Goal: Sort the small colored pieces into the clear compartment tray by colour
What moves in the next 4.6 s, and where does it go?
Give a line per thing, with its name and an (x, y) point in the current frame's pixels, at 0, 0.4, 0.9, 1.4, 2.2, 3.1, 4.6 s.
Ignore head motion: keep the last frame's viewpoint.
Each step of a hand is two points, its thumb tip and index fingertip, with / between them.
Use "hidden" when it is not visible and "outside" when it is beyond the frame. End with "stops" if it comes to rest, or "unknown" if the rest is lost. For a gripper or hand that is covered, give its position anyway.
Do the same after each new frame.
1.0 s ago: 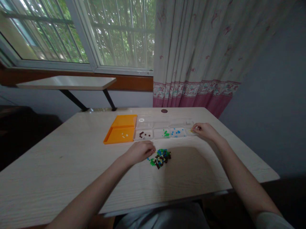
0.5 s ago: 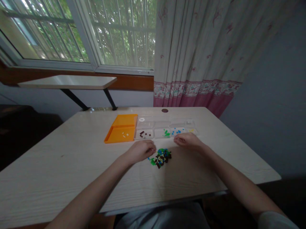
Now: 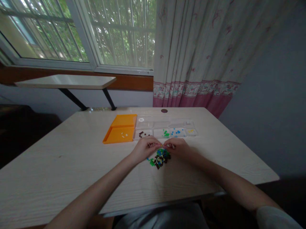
small yellow piece: (163, 146) (162, 146) (162, 147) (171, 136) (189, 129) hidden hidden
small blue piece: hidden hidden hidden hidden (157, 148) (161, 147) (174, 134)
left hand: (160, 146)/(161, 146) (161, 147)/(162, 147) (162, 147)/(161, 148) (160, 152)/(161, 152) (156, 149)/(157, 149) (159, 149)/(161, 148) (153, 150)/(155, 151)
right hand: (165, 147)/(165, 147) (164, 148)/(164, 148) (164, 149)/(164, 149) (173, 137)/(172, 137) (190, 129)/(189, 129) (165, 150)/(163, 148) (177, 136)/(175, 134)

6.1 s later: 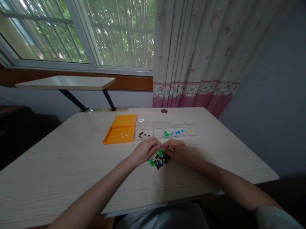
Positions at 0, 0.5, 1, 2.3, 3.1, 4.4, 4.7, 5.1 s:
small blue piece: (161, 146) (171, 136) (173, 134) hidden hidden hidden hidden hidden
small green piece: hidden hidden hidden (157, 148) (166, 135) hidden hidden hidden
small green piece: hidden hidden hidden hidden (156, 152) (157, 146) (158, 145) (161, 141)
right hand: (164, 149)/(164, 149) (173, 137)/(171, 137) (175, 136)/(173, 136) (170, 142)/(168, 142) (167, 137)/(165, 137) (166, 139)/(164, 139) (160, 148)/(160, 147) (164, 143)/(163, 143)

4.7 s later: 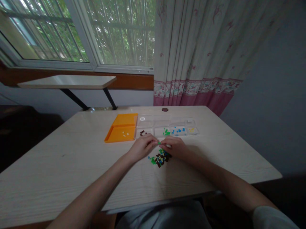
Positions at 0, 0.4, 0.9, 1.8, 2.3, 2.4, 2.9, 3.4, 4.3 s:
small green piece: (159, 143) (162, 139) (170, 132) hidden hidden hidden hidden hidden hidden
small green piece: hidden hidden (159, 150) (159, 140) (159, 141) (161, 140) (169, 130) (169, 128) hidden
small green piece: hidden hidden hidden hidden hidden hidden hidden (161, 149) (160, 142)
left hand: (157, 143)/(158, 144) (158, 145)/(159, 144) (159, 151)/(159, 151) (157, 140)/(157, 143) (158, 141)/(158, 144) (158, 141)/(159, 143) (160, 148)/(164, 147) (160, 149)/(163, 148) (159, 142)/(159, 145)
right hand: (161, 147)/(161, 146) (165, 141)/(163, 141) (171, 133)/(168, 133) (162, 142)/(161, 140) (161, 144)/(160, 142) (163, 142)/(162, 141) (170, 133)/(169, 131) (171, 130)/(169, 128) (164, 145)/(162, 142)

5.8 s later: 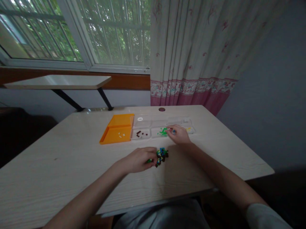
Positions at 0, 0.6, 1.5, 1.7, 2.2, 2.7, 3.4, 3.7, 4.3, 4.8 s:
dark brown brick: hidden hidden (157, 147) (157, 145) (147, 135) (145, 132) hidden hidden hidden hidden
left hand: (153, 163)/(156, 166) (155, 164)/(157, 165) (156, 148)/(156, 146) (157, 147)/(156, 146) (146, 137)/(146, 135) (143, 135)/(143, 132) (139, 133)/(138, 133) (149, 143)/(150, 143) (154, 148)/(156, 146) (154, 147)/(156, 146)
right hand: (168, 131)/(166, 128) (166, 138)/(164, 138) (160, 150)/(157, 147) (160, 148)/(157, 146) (166, 150)/(166, 150) (165, 153)/(165, 151) (165, 152)/(166, 150) (163, 148)/(166, 148) (157, 148)/(159, 147) (158, 149)/(158, 145)

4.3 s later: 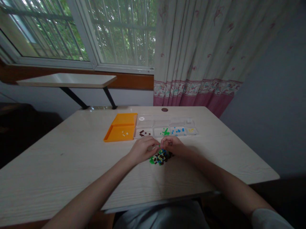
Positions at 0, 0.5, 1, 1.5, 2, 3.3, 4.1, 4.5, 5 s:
small green piece: (160, 147) (159, 145) (168, 135) (171, 132) hidden hidden hidden hidden hidden
small green piece: hidden hidden (152, 162) (152, 161) (153, 148) (161, 140) (171, 130) hidden hidden
small blue piece: (148, 157) (148, 157) (148, 157) (148, 157) (148, 157) (148, 157) (148, 157) (151, 148) (158, 146)
left hand: (157, 148)/(159, 146) (157, 147)/(159, 145) (153, 158)/(152, 157) (152, 164)/(152, 163) (155, 151)/(153, 150) (155, 146)/(157, 143) (148, 157)/(150, 159) (148, 151)/(151, 153) (157, 147)/(157, 148)
right hand: (160, 148)/(162, 147) (161, 148)/(161, 145) (169, 138)/(168, 135) (173, 133)/(172, 131) (171, 131)/(171, 129) (163, 142)/(163, 141) (173, 132)/(172, 130) (172, 130)/(170, 127) (159, 150)/(158, 148)

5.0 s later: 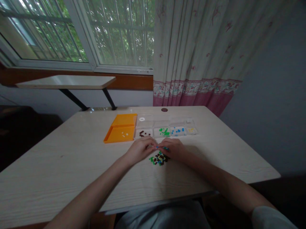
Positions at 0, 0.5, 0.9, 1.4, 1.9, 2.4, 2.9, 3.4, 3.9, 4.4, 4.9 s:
small blue piece: (157, 147) (160, 145) (168, 136) (170, 135) (179, 127) hidden hidden hidden hidden hidden hidden
tiny dark brown piece: hidden hidden hidden hidden hidden (157, 146) (158, 148) (155, 141) (153, 139) (150, 136) (141, 133)
left hand: (157, 148)/(156, 148) (157, 149)/(156, 149) (155, 154)/(156, 156) (155, 153)/(157, 155) (155, 154)/(156, 156) (154, 147)/(156, 147) (156, 149)/(157, 148) (153, 143)/(154, 143) (152, 142)/(152, 141) (148, 139)/(149, 138) (140, 133)/(139, 133)
right hand: (159, 150)/(158, 148) (163, 145)/(161, 145) (170, 138)/(168, 137) (171, 136)/(169, 136) (180, 127)/(179, 126) (172, 137)/(169, 136) (161, 149)/(160, 148) (167, 148)/(165, 148) (166, 156)/(164, 155) (168, 157)/(165, 155) (167, 160)/(165, 156)

